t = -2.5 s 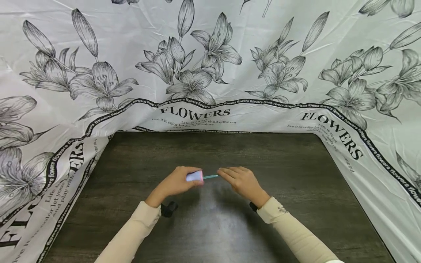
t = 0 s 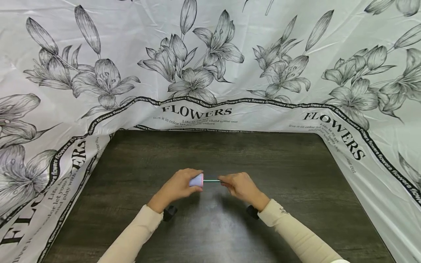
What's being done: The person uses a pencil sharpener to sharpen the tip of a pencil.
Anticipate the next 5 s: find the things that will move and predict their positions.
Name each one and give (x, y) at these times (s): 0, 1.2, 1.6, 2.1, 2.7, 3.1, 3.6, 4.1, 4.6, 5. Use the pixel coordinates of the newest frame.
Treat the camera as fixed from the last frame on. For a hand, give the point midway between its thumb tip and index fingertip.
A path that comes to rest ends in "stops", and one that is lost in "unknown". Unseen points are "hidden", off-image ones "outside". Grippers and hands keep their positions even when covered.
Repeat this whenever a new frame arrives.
right hand: (215, 183) (217, 183) (218, 180) (217, 177) (217, 184) (219, 174) (221, 174) (219, 181) (219, 177) (219, 186)

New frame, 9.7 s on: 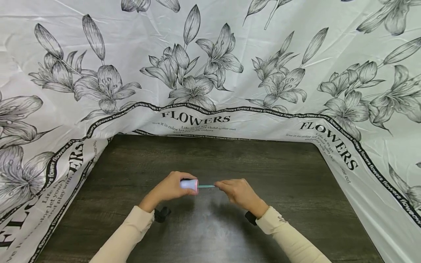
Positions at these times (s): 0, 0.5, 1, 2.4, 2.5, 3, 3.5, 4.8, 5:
lavender and pink pencil sharpener: (189, 186) (198, 188) (192, 185) (192, 185) (192, 185) (197, 187) (193, 184) (193, 184) (200, 185)

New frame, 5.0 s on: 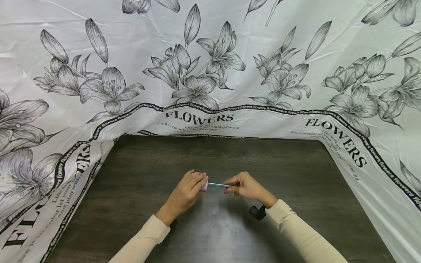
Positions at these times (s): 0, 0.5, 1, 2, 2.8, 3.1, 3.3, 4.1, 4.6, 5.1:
lavender and pink pencil sharpener: (203, 184) (197, 182) (200, 185) (202, 183) (197, 181) (198, 181) (201, 183) (196, 181) (197, 176) (197, 175)
teal pencil: (221, 185) (218, 181) (219, 186) (221, 183) (218, 179) (219, 180) (220, 182) (217, 179) (217, 174) (216, 174)
left hand: (202, 183) (200, 182) (200, 186) (201, 184) (200, 183) (200, 183) (200, 184) (198, 182) (198, 177) (197, 176)
right hand: (220, 188) (219, 178) (217, 190) (219, 188) (219, 177) (220, 179) (218, 185) (217, 179) (217, 175) (216, 175)

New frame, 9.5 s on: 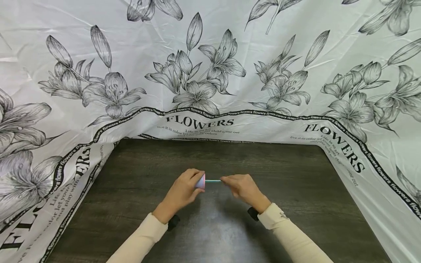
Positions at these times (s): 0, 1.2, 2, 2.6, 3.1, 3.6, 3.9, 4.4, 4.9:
lavender and pink pencil sharpener: (199, 182) (199, 185) (198, 182) (198, 185) (197, 183) (197, 185) (198, 185) (200, 184) (190, 178)
teal pencil: (218, 180) (218, 182) (217, 179) (218, 184) (218, 180) (217, 185) (217, 183) (219, 186) (225, 175)
left hand: (201, 183) (199, 185) (199, 182) (201, 186) (200, 184) (199, 187) (200, 187) (199, 187) (188, 180)
right hand: (218, 181) (216, 187) (216, 182) (216, 187) (217, 181) (215, 188) (216, 186) (215, 189) (227, 180)

